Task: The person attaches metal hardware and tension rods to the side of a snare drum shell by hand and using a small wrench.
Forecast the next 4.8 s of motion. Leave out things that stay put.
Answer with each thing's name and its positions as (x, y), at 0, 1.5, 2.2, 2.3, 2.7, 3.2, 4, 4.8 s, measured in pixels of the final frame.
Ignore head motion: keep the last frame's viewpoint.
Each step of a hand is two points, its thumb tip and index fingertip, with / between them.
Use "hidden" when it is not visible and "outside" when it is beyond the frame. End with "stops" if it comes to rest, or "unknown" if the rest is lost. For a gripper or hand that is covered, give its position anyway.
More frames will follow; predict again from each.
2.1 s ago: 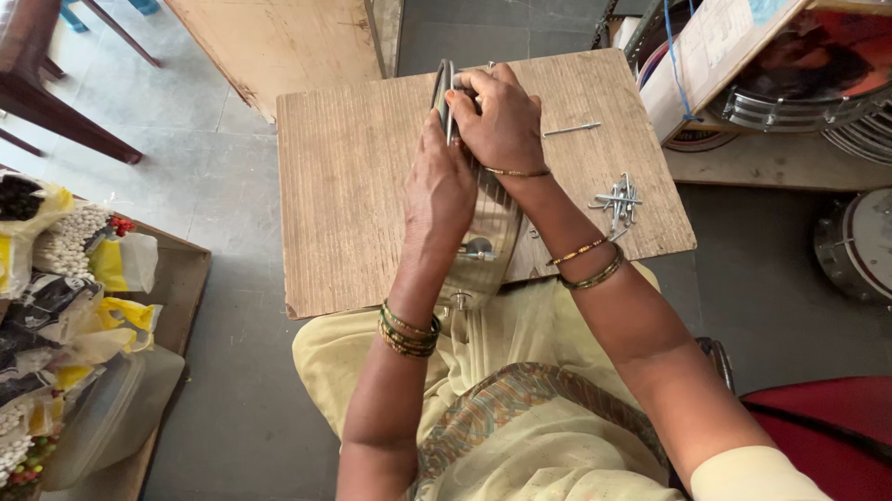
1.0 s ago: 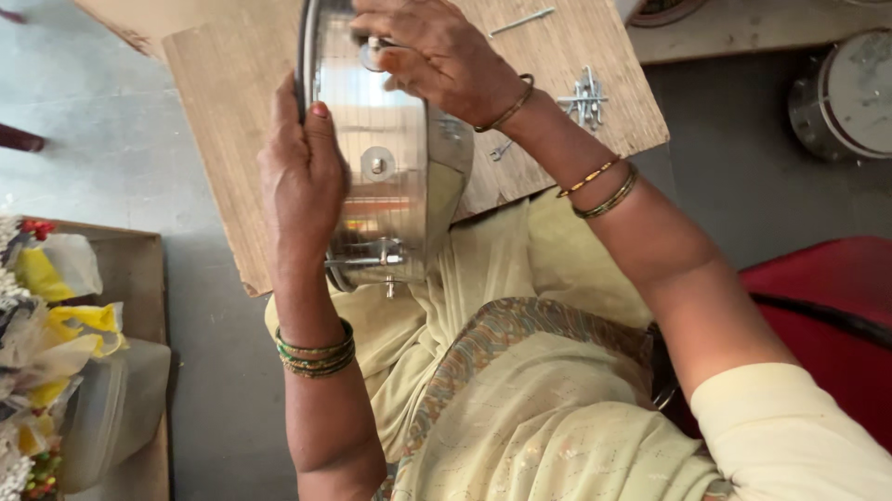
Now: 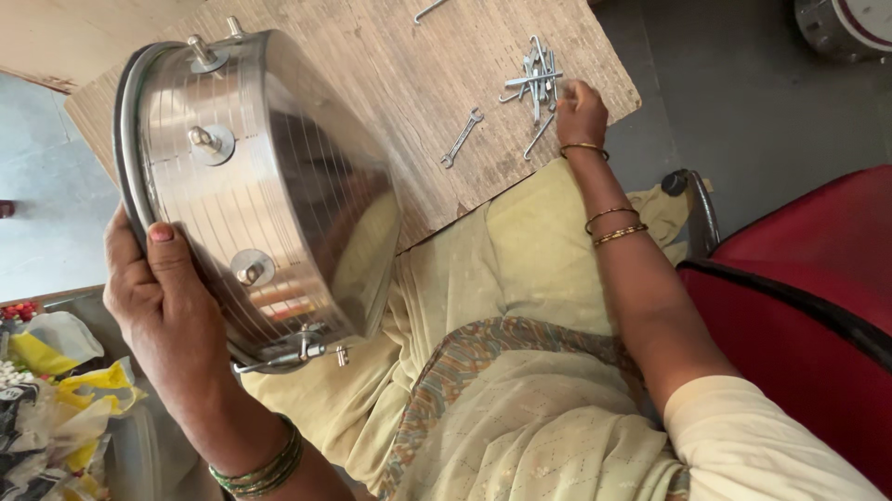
steel drum shell: (258, 195) (285, 233) (283, 249) (283, 250) (290, 247) (290, 249) (288, 254) (259, 251)
hooked metal tension rod: hidden (303, 287) (252, 321) (251, 329) (228, 339) (222, 334) (213, 339) (297, 249)
left hand: (155, 223)/(154, 196) (194, 201)/(173, 161) (203, 212)/(174, 169) (203, 211)/(174, 167) (211, 207)/(183, 168) (215, 204)/(184, 165) (225, 203)/(191, 164) (170, 231)/(143, 184)
right hand: (562, 98)/(565, 82) (315, 294)/(314, 265) (296, 311)/(251, 308) (296, 321)/(252, 315) (254, 316)/(211, 321) (217, 314)/(179, 297) (217, 319)/(176, 317) (327, 240)/(301, 223)

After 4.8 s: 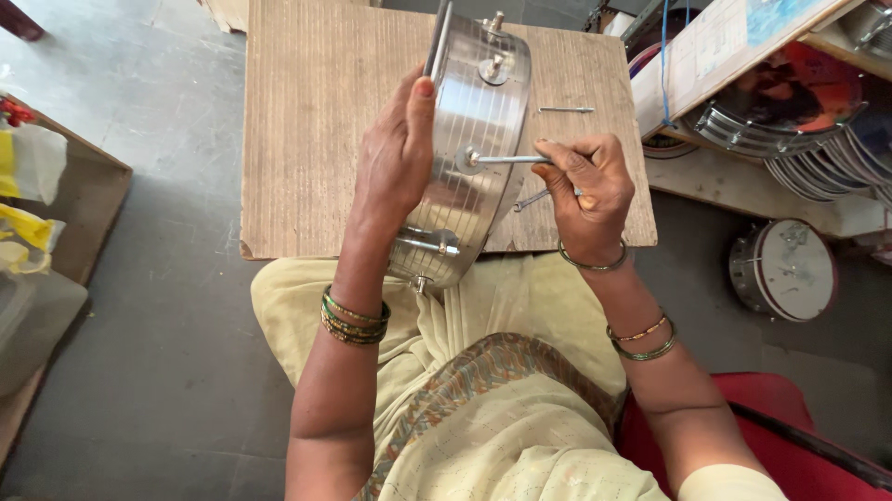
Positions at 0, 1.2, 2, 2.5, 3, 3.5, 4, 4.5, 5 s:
steel drum shell: (463, 150) (477, 148) (481, 147) (471, 146) stops
hooked metal tension rod: (511, 159) (452, 173) (453, 168) (441, 159) (450, 154) stops
left hand: (437, 97)/(422, 62) (480, 191)/(419, 90) (463, 175)/(389, 96) (433, 166)/(392, 147) (432, 162)/(404, 141) stops
right hand: (533, 165)/(542, 140) (480, 197)/(507, 179) (491, 183)/(508, 168) (480, 174)/(498, 161) (494, 173)/(509, 155) (509, 171)/(506, 142) (500, 169)/(506, 152) stops

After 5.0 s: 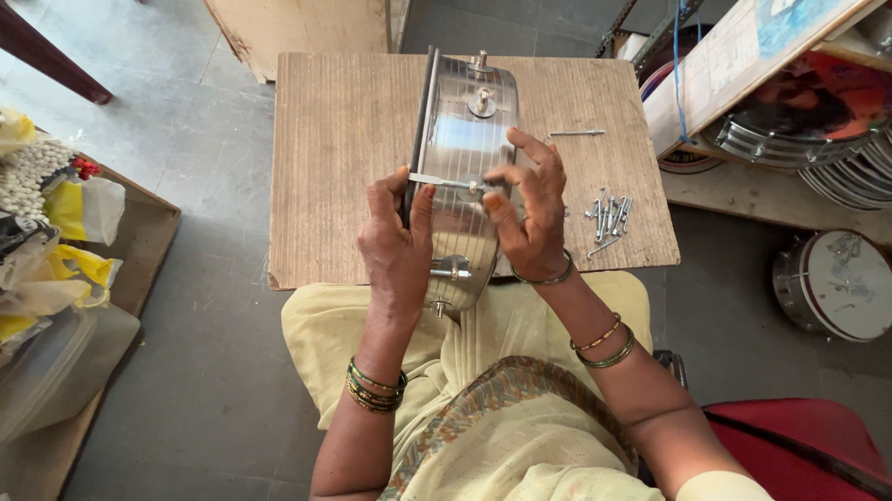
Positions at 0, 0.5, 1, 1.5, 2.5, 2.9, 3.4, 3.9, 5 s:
right hand: (488, 192)/(494, 179) (486, 199)/(492, 182) (492, 195)/(497, 182) (486, 202)/(497, 187) (503, 202)/(509, 182) (501, 194)/(504, 179) (491, 200)/(497, 190) (496, 197)/(496, 187) (488, 202)/(490, 187)

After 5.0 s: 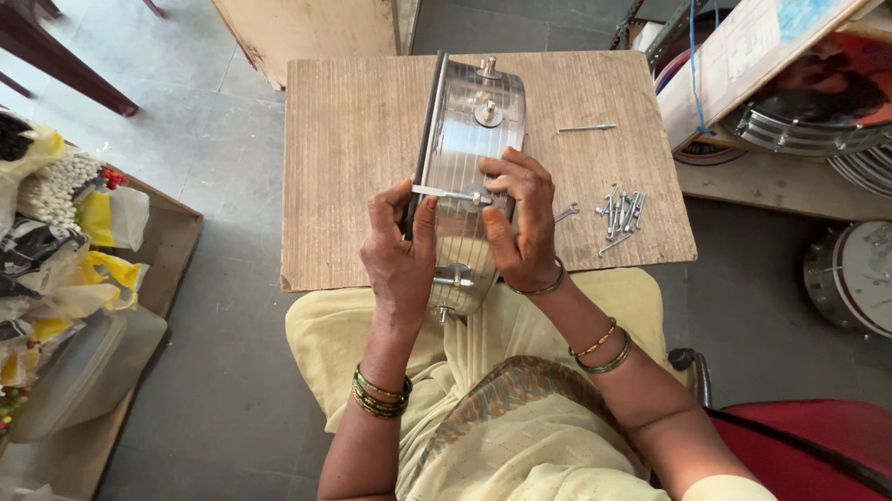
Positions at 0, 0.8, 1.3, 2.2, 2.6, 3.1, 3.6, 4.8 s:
hooked metal tension rod: (446, 193) (445, 191) (442, 190) (449, 187) (438, 193) (437, 242) (425, 240) (435, 235)
left hand: (428, 200)/(406, 181) (428, 200)/(406, 182) (422, 201)/(401, 177) (431, 196)/(410, 172) (417, 199)/(399, 181) (420, 179)/(410, 155) (403, 174)/(396, 159) (421, 163)/(408, 151)
right hand: (487, 203)/(489, 187) (467, 204)/(481, 186) (464, 199)/(478, 183) (473, 195)/(488, 184) (472, 203)/(482, 188) (489, 250)/(496, 231) (621, 224)/(627, 207) (617, 233)/(619, 222)

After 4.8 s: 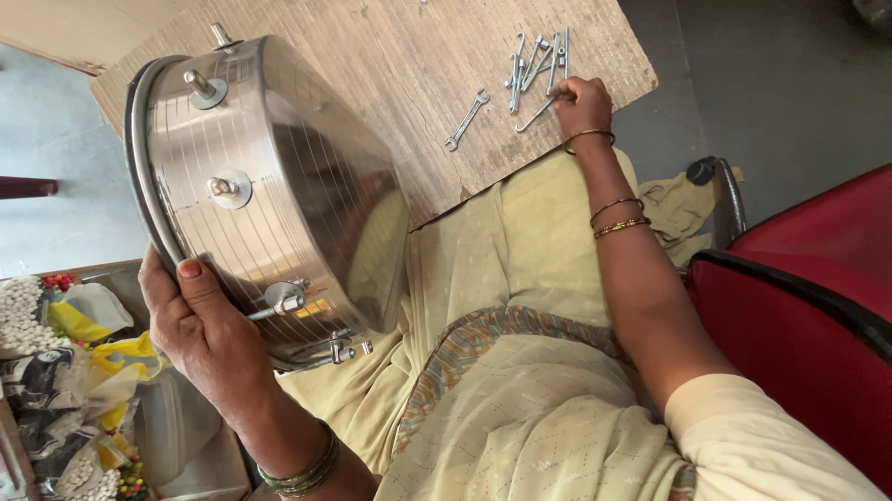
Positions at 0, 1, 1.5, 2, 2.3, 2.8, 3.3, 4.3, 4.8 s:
steel drum shell: (265, 202) (265, 234) (306, 231) (275, 264) (291, 251) (289, 266) (277, 271) (249, 265) (254, 261)
hooked metal tension rod: (268, 312) (273, 303) (322, 288) (315, 299) (321, 302) (308, 313) (301, 318) (274, 323) (277, 324)
hooked metal tension rod: (537, 114) (495, 121) (405, 154) (123, 257) (45, 304) (46, 312) (68, 317) (89, 313) (122, 286)
left hand: (180, 256)/(171, 236) (194, 257)/(169, 223) (253, 244)/(219, 202) (234, 258)/(196, 220) (254, 254)/(220, 219) (232, 263)/(196, 227) (223, 268)/(184, 230) (201, 277)/(113, 249) (176, 260)/(92, 229)
right hand: (559, 104)/(555, 91) (512, 121)/(515, 115) (496, 25)/(496, 9) (201, 112)/(119, 64) (183, 167)/(84, 142) (186, 183)/(101, 168) (205, 195)/(149, 188) (249, 221)/(222, 180) (238, 223)/(233, 203)

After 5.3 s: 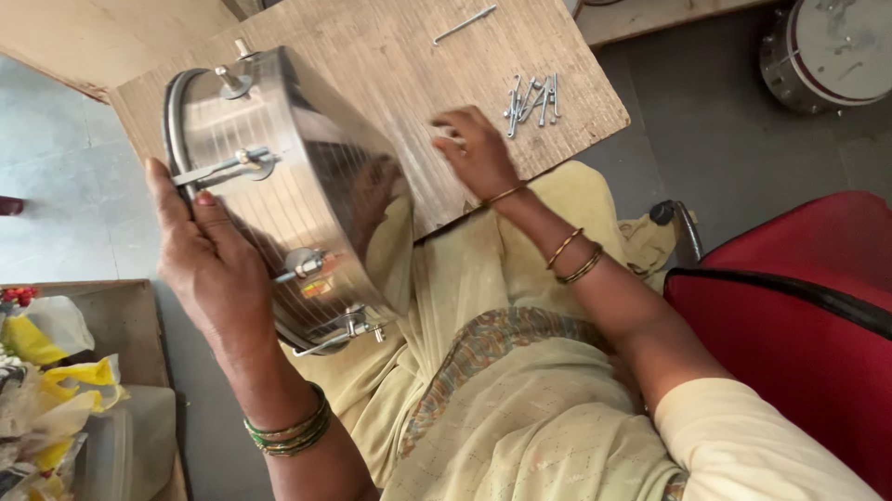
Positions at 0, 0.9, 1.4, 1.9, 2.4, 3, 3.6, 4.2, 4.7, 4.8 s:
steel drum shell: (286, 195) (289, 182) (303, 184) (304, 208) (285, 219) (297, 222) (303, 221) (308, 220) stops
hooked metal tension rod: (293, 273) (277, 262) (294, 255) (307, 266) (310, 279) (323, 281) (331, 276) stops
hooked metal tension rod: (212, 170) (200, 155) (220, 153) (233, 165) (230, 182) (240, 189) (246, 187) (256, 186) stops
small metal nut: hidden hidden hidden (356, 115) (287, 158) (284, 170) (290, 163) (303, 160) (294, 162) (295, 163)
left hand: (204, 199)/(149, 163) (192, 180)/(153, 152) (212, 177)/(168, 146) (213, 193)/(166, 158) (219, 211)/(160, 180) (239, 218)/(173, 190) (246, 213)/(187, 187) stops
right hand: (438, 144)/(436, 123) (522, 100)/(520, 96) (542, 97)/(546, 95) (361, 125)/(350, 102) (290, 168)/(273, 148) (277, 170)/(275, 154) (277, 167)/(295, 148) (298, 175)/(303, 147) (282, 172)/(294, 148) (282, 171)/(295, 150)

